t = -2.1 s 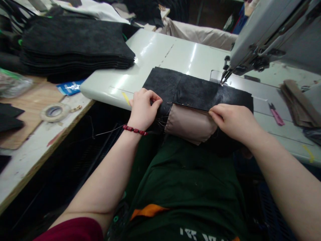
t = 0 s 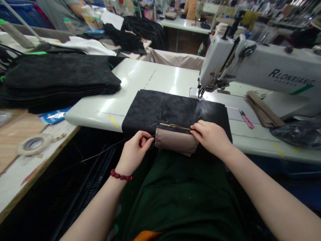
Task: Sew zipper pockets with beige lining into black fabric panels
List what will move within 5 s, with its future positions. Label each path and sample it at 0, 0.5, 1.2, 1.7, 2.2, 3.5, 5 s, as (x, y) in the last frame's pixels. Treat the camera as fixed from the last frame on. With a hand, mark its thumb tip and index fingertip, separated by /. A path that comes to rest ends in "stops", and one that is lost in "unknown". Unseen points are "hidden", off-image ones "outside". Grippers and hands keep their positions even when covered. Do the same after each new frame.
pink thread snips: (247, 120) (247, 120) (247, 120) (246, 116) (247, 115) (159, 148) (177, 159)
left hand: (152, 140)/(149, 140) (142, 146)/(139, 149) (154, 146)/(151, 146) (152, 148)/(150, 148) (153, 147)/(151, 149) (154, 151)/(152, 150) (152, 161)/(151, 164)
right hand: (193, 131)/(192, 130) (193, 130)/(193, 131) (192, 131)/(193, 131) (240, 113)/(243, 114) (244, 114)/(247, 118) (162, 147)/(167, 148) (174, 159)/(182, 160)

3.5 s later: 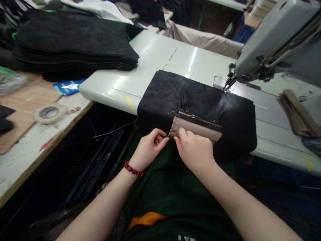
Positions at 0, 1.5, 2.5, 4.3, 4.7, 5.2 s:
pink thread snips: (176, 137) (195, 152) (167, 144) (285, 115) (274, 114) (275, 119)
left hand: (168, 139)/(166, 138) (162, 148)/(161, 151) (158, 153)/(156, 159) unknown
right hand: (178, 137)/(182, 139) (190, 152)/(198, 154) (169, 146)/(171, 147) (291, 119)/(289, 112) (275, 117)/(277, 111) (235, 162)/(230, 154)

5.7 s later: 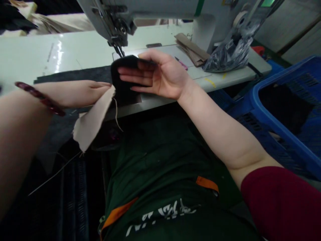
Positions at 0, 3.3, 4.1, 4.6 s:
black fabric panel with zipper and beige lining: (90, 100) (108, 101) (105, 99) (105, 100)
left hand: (116, 87)/(113, 93) (118, 103)/(129, 100) (131, 132)/(137, 120) (133, 140)/(133, 127)
right hand: (137, 54)/(140, 65) (175, 103)/(175, 107) (134, 100)/(129, 100) (133, 101)/(129, 100)

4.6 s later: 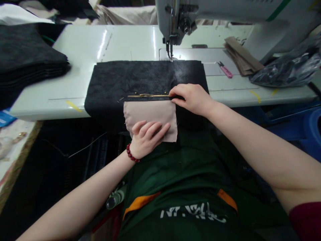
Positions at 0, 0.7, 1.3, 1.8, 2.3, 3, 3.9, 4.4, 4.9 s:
left hand: (164, 137)/(169, 126) (142, 126)/(142, 116) (137, 122)/(136, 114) (138, 123)/(136, 116) (164, 116)/(172, 104) (163, 111)/(167, 103) (156, 100)/(152, 102) (156, 100)/(152, 102) (121, 144)/(116, 138)
right hand: (174, 100)/(170, 98) (175, 93)/(170, 94) stops

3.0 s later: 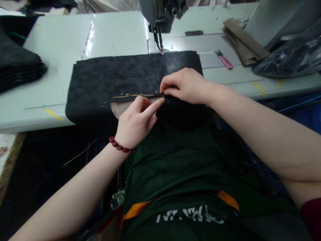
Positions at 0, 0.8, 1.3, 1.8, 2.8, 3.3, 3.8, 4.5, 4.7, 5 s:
black fabric panel with zipper and beige lining: (135, 90) (136, 90) (137, 90) (138, 90) (135, 90) (136, 90) (136, 85) stops
left hand: (155, 114)/(159, 105) (145, 103)/(141, 105) (145, 102)/(140, 105) (108, 155)/(102, 150) (151, 113)/(162, 100) (157, 113)/(163, 99) (162, 107)/(164, 97) (161, 104)/(166, 92) (162, 104)/(161, 91) (160, 99)/(160, 92)
right hand: (167, 92)/(162, 95) (167, 92)/(162, 94) (167, 92)/(162, 94) (168, 92)/(162, 95) (166, 90)/(163, 90) (174, 99)/(165, 101) (188, 94)/(175, 93) (162, 79)/(162, 85) (156, 73)/(155, 80) (173, 87)/(166, 90)

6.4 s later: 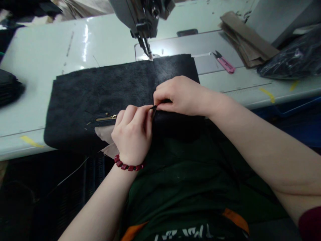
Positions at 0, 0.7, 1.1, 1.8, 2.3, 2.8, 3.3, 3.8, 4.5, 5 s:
black fabric panel with zipper and beige lining: (125, 104) (124, 105) (123, 106) (119, 106) (117, 105) (120, 105) (118, 103) (120, 102) stops
left hand: (152, 114)/(151, 110) (151, 127)/(154, 112) (150, 130)/(157, 113) (149, 130)/(154, 113) (150, 131)/(156, 112) (151, 132)/(155, 115) (150, 132)/(154, 118) (141, 106)/(155, 97) (146, 101)/(153, 100) (144, 96)/(153, 97)
right hand: (160, 105)/(159, 109) (161, 115)/(158, 111) (173, 115)/(160, 110) (168, 112)/(153, 108) (180, 103)/(169, 99) (175, 119)/(155, 113) (171, 122)/(153, 112) stops

